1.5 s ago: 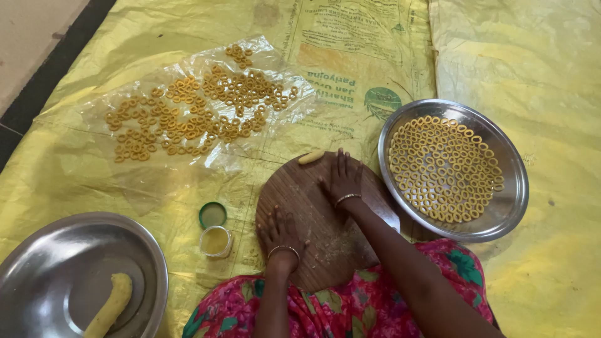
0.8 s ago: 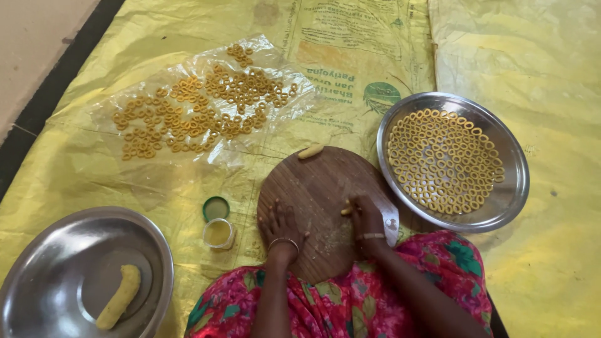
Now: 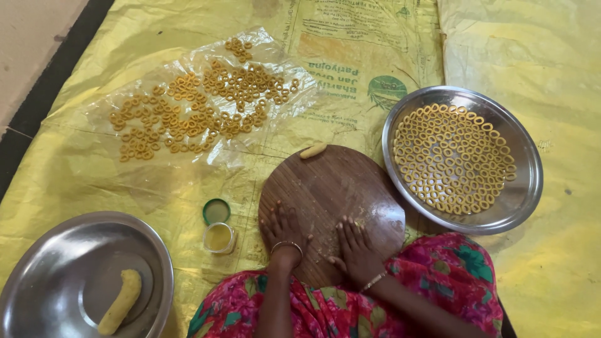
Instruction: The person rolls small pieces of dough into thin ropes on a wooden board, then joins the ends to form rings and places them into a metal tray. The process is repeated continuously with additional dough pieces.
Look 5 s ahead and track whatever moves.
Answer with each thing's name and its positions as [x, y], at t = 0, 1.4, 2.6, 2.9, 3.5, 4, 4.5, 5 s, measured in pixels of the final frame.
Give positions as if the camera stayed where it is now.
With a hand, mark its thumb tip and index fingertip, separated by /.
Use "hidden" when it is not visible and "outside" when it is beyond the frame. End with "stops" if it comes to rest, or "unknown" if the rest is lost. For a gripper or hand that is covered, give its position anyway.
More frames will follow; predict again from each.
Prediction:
right hand: [330, 252]/[340, 220] [322, 187]/[333, 158] [336, 213]/[332, 208] [347, 225]/[347, 204] [324, 244]/[334, 211] [314, 184]/[330, 159] [348, 205]/[344, 197] [316, 178]/[334, 151]

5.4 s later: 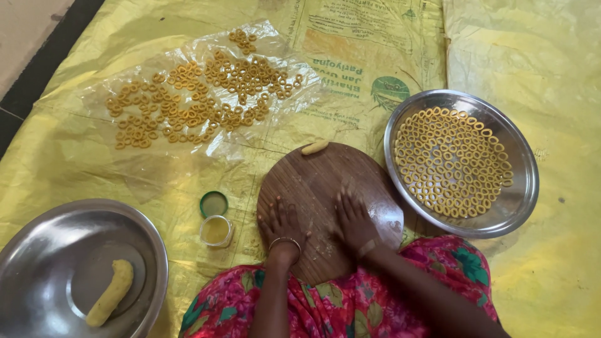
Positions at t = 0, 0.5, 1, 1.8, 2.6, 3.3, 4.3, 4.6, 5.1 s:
thin yellow dough rope: [347, 210] [346, 213] [350, 209] hidden [333, 212] hidden hidden hidden [313, 190]
right hand: [330, 228]/[339, 197] [326, 233]/[330, 206] [348, 225]/[351, 203] [327, 209]/[338, 180] [340, 207]/[338, 199] [317, 198]/[337, 170] [315, 217]/[314, 193] [308, 209]/[314, 182] [309, 200]/[314, 173]

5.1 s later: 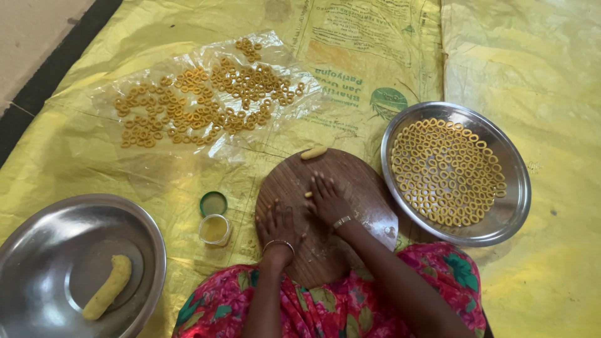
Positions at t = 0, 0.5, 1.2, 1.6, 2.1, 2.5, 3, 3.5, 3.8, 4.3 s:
thin yellow dough rope: [311, 194] [317, 207] [319, 211] [317, 211] [315, 211] [313, 210] [318, 219] [316, 214] [308, 200] [324, 214]
left hand: [304, 233]/[288, 206] [305, 232]/[287, 207] [298, 226]/[288, 207] [288, 220]/[285, 202] [289, 219]/[284, 202] [290, 220]/[286, 202] [288, 219]/[283, 202] [287, 217]/[283, 200] [287, 215]/[282, 200] [300, 220]/[295, 204]
right hand: [306, 204]/[313, 178] [314, 236]/[323, 206] [313, 238]/[316, 210] [304, 220]/[308, 196] [294, 203]/[297, 180] [299, 233]/[299, 208] [303, 250]/[299, 225] [305, 237]/[311, 210] [306, 207]/[312, 182] [323, 233]/[332, 205]

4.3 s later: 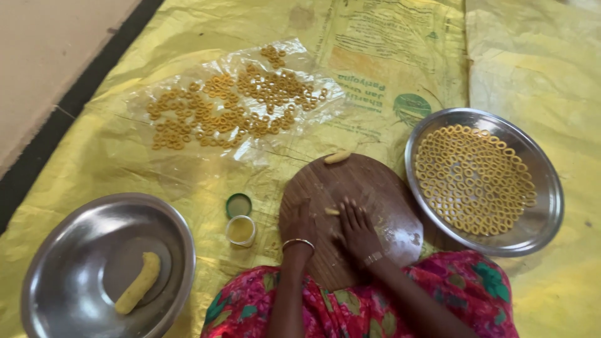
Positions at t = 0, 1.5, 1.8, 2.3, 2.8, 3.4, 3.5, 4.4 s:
thin yellow dough rope: [335, 212] [337, 202] [342, 214] [339, 205] [333, 198] [333, 196] [334, 206] [337, 205]
left hand: [312, 219]/[307, 202] [301, 211]/[296, 195] [303, 211]/[297, 195] [303, 213]/[296, 194] [301, 213]/[294, 196] stops
right hand: [334, 231]/[343, 204] [336, 215]/[347, 185] [362, 231]/[361, 209] [328, 224]/[337, 196] [312, 210]/[323, 182] [307, 207]/[315, 179] [309, 228]/[311, 202] [301, 229]/[300, 203]

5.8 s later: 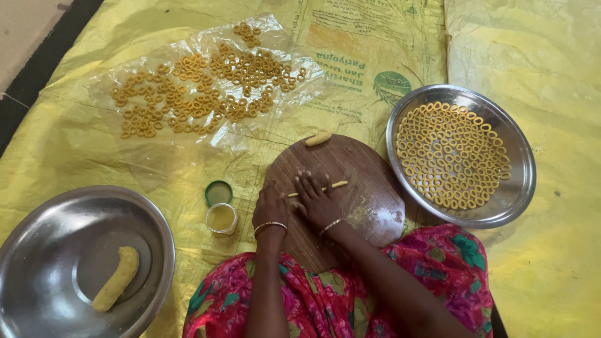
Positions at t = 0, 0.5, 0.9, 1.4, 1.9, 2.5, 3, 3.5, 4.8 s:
thin yellow dough rope: [319, 190] [322, 189] [326, 202] [330, 206] [331, 204] [336, 206] [339, 205] [343, 193] [345, 203]
left hand: [283, 194]/[273, 183] [282, 196]/[274, 182] [284, 195]/[275, 182] [284, 195]/[274, 183] [284, 195]/[274, 182] [284, 196]/[275, 183] [284, 195]/[274, 184] [282, 196]/[272, 184] [313, 209]/[313, 202]
right hand: [296, 204]/[298, 179] [302, 199]/[307, 174] [312, 229]/[316, 202] [321, 233]/[327, 205] [326, 232]/[334, 203] [337, 234]/[345, 204] [345, 233]/[356, 203] [349, 212]/[362, 184] [378, 204]/[379, 199]

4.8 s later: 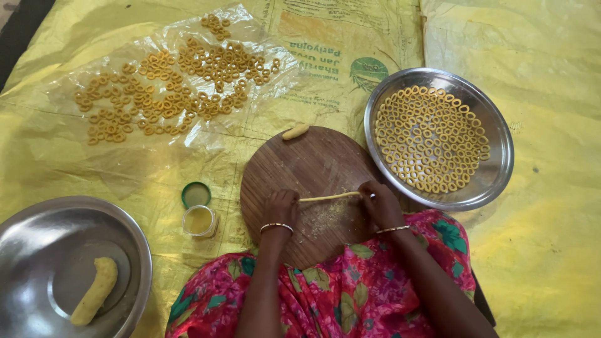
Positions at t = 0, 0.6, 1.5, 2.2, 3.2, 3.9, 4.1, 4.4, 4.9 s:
thin yellow dough rope: [330, 197] [308, 186] [308, 178] [303, 171] [305, 187] [306, 176] [309, 183] [309, 180] [313, 178]
left hand: [297, 204]/[297, 198] [264, 194]/[264, 184] [258, 187]/[256, 181] [256, 187]/[254, 181] [257, 188]/[253, 180] [258, 188]/[255, 182] stops
right hand: [362, 196]/[363, 191] [335, 193]/[330, 173] [278, 203]/[284, 173] [269, 190]/[275, 163] [296, 214]/[296, 187] [300, 185]/[303, 161] [301, 201]/[310, 174] [306, 189]/[315, 163] [318, 189]/[326, 164]

